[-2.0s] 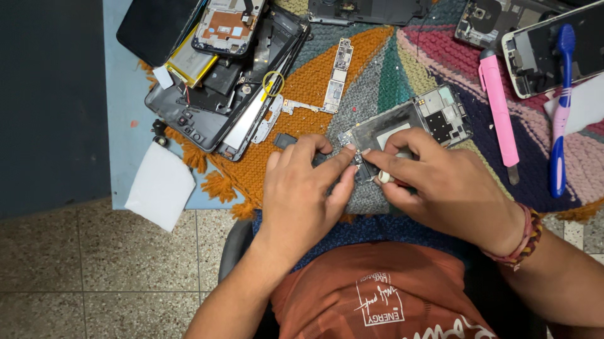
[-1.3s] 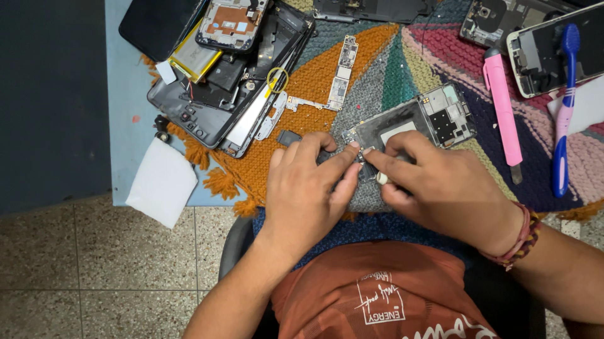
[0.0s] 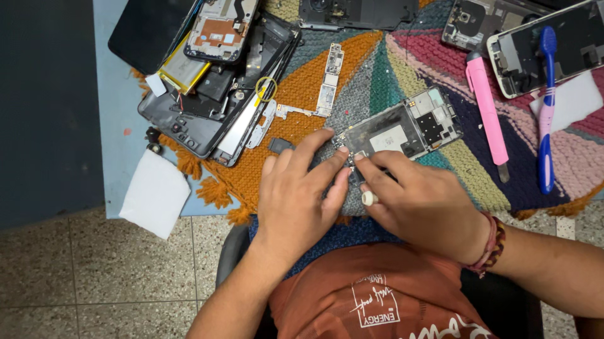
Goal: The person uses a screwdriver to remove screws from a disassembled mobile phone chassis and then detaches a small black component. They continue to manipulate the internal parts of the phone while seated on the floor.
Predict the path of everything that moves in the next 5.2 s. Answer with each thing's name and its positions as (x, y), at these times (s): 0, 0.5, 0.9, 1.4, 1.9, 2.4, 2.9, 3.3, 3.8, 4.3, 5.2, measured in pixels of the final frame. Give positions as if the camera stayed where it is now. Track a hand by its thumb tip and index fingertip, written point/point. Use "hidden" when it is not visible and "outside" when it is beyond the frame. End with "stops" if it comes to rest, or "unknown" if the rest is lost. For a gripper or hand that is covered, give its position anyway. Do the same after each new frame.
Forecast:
open phone chassis: (397, 131) (389, 131) (386, 131) (387, 133) (390, 132) (377, 119) (388, 116) (397, 113) stops
red screwdriver with white cap: (370, 198) (376, 200) (376, 198) (362, 202) (379, 202) (401, 195) (444, 176) (469, 173) (462, 194) (450, 204) (456, 187)
black plastic speaker cover: (281, 146) (281, 146) (281, 146) (281, 146) (281, 146) (281, 146) (281, 146) (302, 155) (351, 175) (397, 193) (380, 184)
small circuit board: (348, 157) (349, 159) (348, 160) (348, 161) (353, 161) (364, 173) (407, 171) stops
left hand: (346, 176)/(344, 152) (344, 177)/(346, 152) (345, 176)/(345, 151) (346, 176)/(347, 153) (348, 178)/(347, 152) (357, 198)/(357, 174) (339, 199)/(347, 173) (285, 171)/(291, 140) (340, 197)/(344, 180) (376, 204)/(379, 186) (356, 193)/(355, 176)
right hand: (371, 201)/(359, 164) (369, 195)/(362, 172) (372, 200)/(360, 168) (374, 200)/(366, 163) (376, 200)/(367, 169) (388, 195)/(388, 169) (443, 182)/(426, 152) (449, 171)/(450, 149) (431, 187)/(436, 166) (417, 205)/(424, 176) (424, 186)/(426, 168)

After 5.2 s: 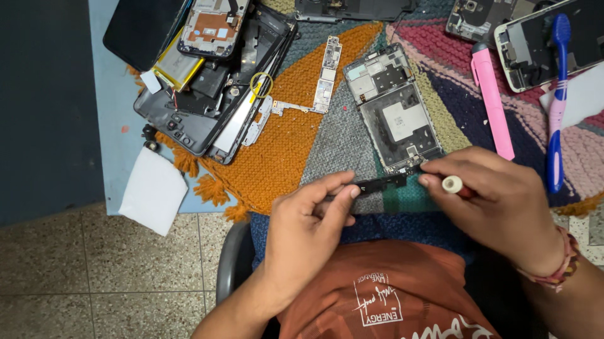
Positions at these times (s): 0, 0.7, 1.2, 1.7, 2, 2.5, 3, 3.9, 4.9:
red screwdriver with white cap: (457, 186) (372, 208) (362, 159) (450, 166) (452, 189) (442, 198) (451, 194) (451, 207) (492, 202)
black plastic speaker cover: (376, 186) (356, 186) (343, 193) (362, 191) (375, 187) (377, 195) (376, 193) (370, 190) (380, 196)
small circuit board: (408, 169) (408, 169) (408, 169) (408, 169) (408, 169) (408, 169) (408, 169) (410, 172) (435, 180)
left hand: (354, 193)/(353, 175) (350, 194)/(353, 174) (333, 196)/(332, 175) (341, 197)/(342, 180) (352, 196)/(352, 178) (364, 208)/(365, 191) (358, 217)/(359, 206) (352, 211)/(351, 191) (364, 208)/(367, 187)
right hand: (424, 185)/(426, 166) (370, 209)/(365, 192) (363, 170)/(355, 150) (418, 163)/(422, 151) (418, 180)/(420, 166) (411, 196)/(415, 182) (422, 184)/(428, 169) (419, 185)/(424, 176) (443, 179)/(452, 168)

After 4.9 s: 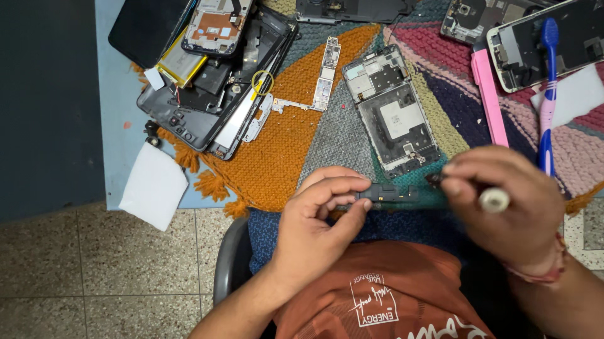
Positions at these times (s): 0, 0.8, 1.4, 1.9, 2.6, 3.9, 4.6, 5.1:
red screwdriver with white cap: (493, 200) (472, 169) (470, 170) (459, 172) (452, 178) (421, 194) (430, 207) (434, 221)
black plastic speaker cover: (382, 195) (374, 171) (369, 173) (369, 173) (369, 173) (369, 180) (369, 191) (387, 194)
small circuit board: (436, 178) (428, 181) (417, 166) (403, 172) (401, 174) (380, 180) (384, 189) (390, 196)
left hand: (366, 206)/(369, 185) (361, 195)/(364, 179) (362, 208)/(364, 190) (356, 186)/(356, 160) (355, 176)/(352, 142) (370, 196)/(360, 146) (377, 205)/(361, 157) (380, 212)/(375, 187)
right hand: (444, 178)/(453, 166) (438, 172)/(427, 168) (426, 173)/(423, 161) (419, 178)/(415, 164) (409, 194)/(407, 163) (398, 191)/(391, 169) (405, 199)/(397, 179) (408, 207)/(399, 187)

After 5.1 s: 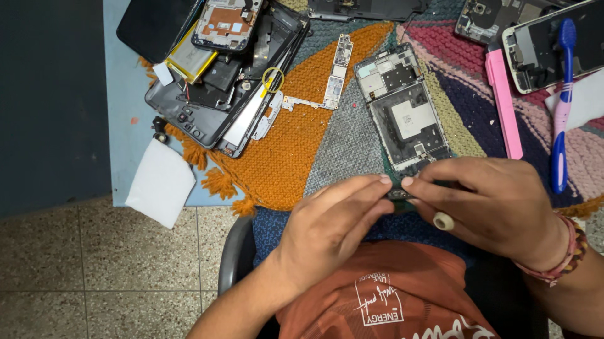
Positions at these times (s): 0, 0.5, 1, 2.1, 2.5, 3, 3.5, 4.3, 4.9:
red screwdriver with white cap: (444, 221) (471, 240) (497, 252) (482, 266) (468, 265) (460, 253) (471, 230) (515, 207) (512, 225)
black plastic speaker cover: (396, 193) (406, 207) (414, 223) (420, 218) (408, 234) (412, 214) (432, 192) (449, 201) (440, 169)
small circuit board: (400, 195) (410, 208) (414, 226) (406, 247) (406, 241) (412, 221) (426, 198) (434, 204) (423, 173)
left hand: (389, 210)/(385, 185) (393, 225)/(396, 203) (389, 231)/(394, 216) (393, 234)/(399, 232) (391, 239)/(399, 232) (398, 227)/(405, 215) (402, 216)/(416, 201) (414, 222)/(430, 208) (407, 204)/(418, 187)
right hand: (417, 206)/(408, 185) (430, 226)/(426, 204) (466, 242)/(447, 218) (423, 240)/(426, 223) (432, 244)/(430, 229) (434, 224)/(430, 214) (448, 205)/(440, 195) (453, 208)/(455, 189) (454, 213)/(456, 185)

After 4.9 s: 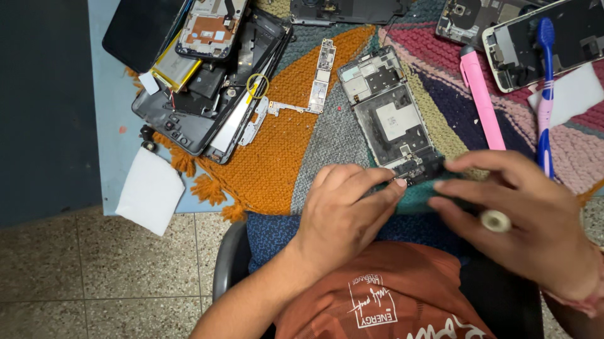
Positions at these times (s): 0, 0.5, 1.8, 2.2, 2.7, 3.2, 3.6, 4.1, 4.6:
red screwdriver with white cap: (495, 221) (536, 209) (460, 179) (458, 180) (456, 180) (453, 177) (454, 175) (452, 174) (446, 182)
black plastic speaker cover: (424, 169) (419, 162) (418, 160) (412, 162) (410, 163) (408, 162) (408, 161) (411, 160) (406, 170)
small circuit board: (408, 173) (401, 166) (403, 164) (396, 166) (393, 168) (392, 165) (394, 165) (397, 162) (395, 168)
left hand: (394, 204)/(403, 187) (391, 195)/(399, 179) (396, 191)/(397, 179) (384, 194)/(388, 179) (389, 190)/(383, 183) (389, 188)/(383, 170) (382, 190)/(388, 172) (379, 196)/(395, 168) (375, 199)/(390, 174)
right hand: (440, 212)/(441, 184) (473, 195)/(482, 181) (429, 176)/(436, 161) (429, 174)/(437, 162) (428, 175)/(435, 163) (426, 175)/(431, 162) (425, 173)/(430, 160) (423, 176)/(425, 145) (423, 182)/(424, 158)

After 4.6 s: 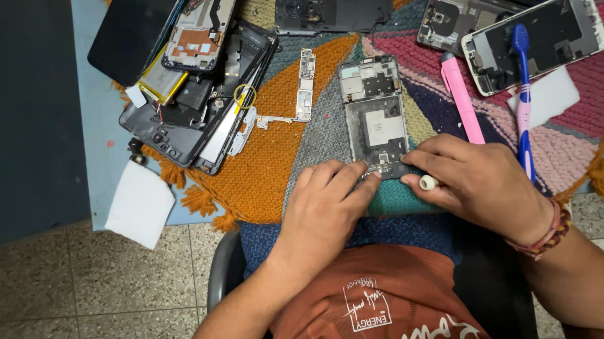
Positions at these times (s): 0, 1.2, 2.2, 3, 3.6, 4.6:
open phone chassis: (375, 118) (374, 119) (368, 119) (371, 124) (370, 129) (361, 121)
red screwdriver with white cap: (430, 183) (429, 184) (428, 181) (433, 185) (444, 208) (411, 200)
black plastic speaker cover: (392, 171) (389, 172) (386, 170) (393, 172) (392, 174) (375, 175)
small circuit board: (380, 170) (380, 171) (375, 169) (383, 171) (383, 172) (367, 172)
left hand: (362, 202)/(376, 176) (364, 200)/(374, 173) (362, 196)/(372, 174) (375, 193)/(373, 171) (363, 197)/(373, 169) (352, 195)/(360, 171)
right hand: (408, 184)/(409, 160) (407, 185)/(407, 162) (407, 185)/(401, 163) (405, 185)/(412, 155) (409, 179)/(410, 168) (393, 191)/(390, 172)

